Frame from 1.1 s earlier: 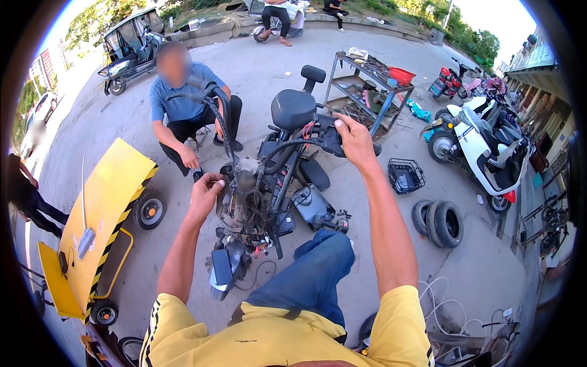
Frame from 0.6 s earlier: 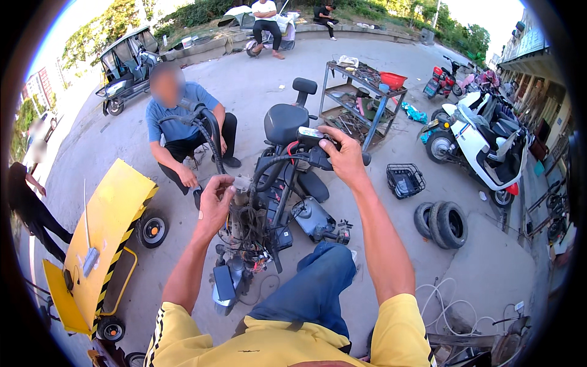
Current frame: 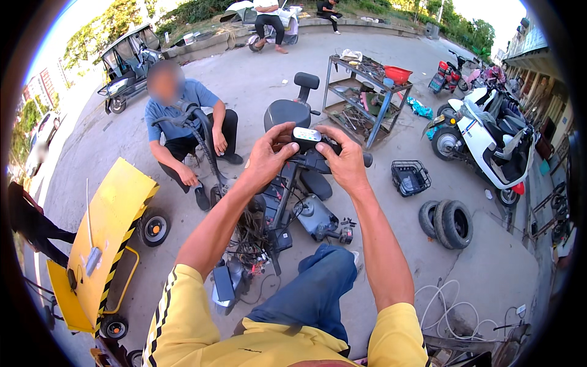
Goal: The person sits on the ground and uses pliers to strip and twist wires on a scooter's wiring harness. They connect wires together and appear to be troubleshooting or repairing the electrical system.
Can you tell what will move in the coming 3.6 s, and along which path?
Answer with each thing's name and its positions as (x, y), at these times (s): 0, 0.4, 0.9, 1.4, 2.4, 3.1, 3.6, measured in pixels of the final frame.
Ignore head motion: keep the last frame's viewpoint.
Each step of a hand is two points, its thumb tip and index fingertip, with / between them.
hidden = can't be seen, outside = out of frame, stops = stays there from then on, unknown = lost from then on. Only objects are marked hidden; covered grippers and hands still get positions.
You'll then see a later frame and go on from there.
left hand: (297, 146)/(294, 126) (295, 138)/(294, 131) (289, 143)/(292, 144) (293, 148)/(295, 148) (287, 147)/(284, 148) (298, 144)/(298, 125) (304, 138)/(300, 126)

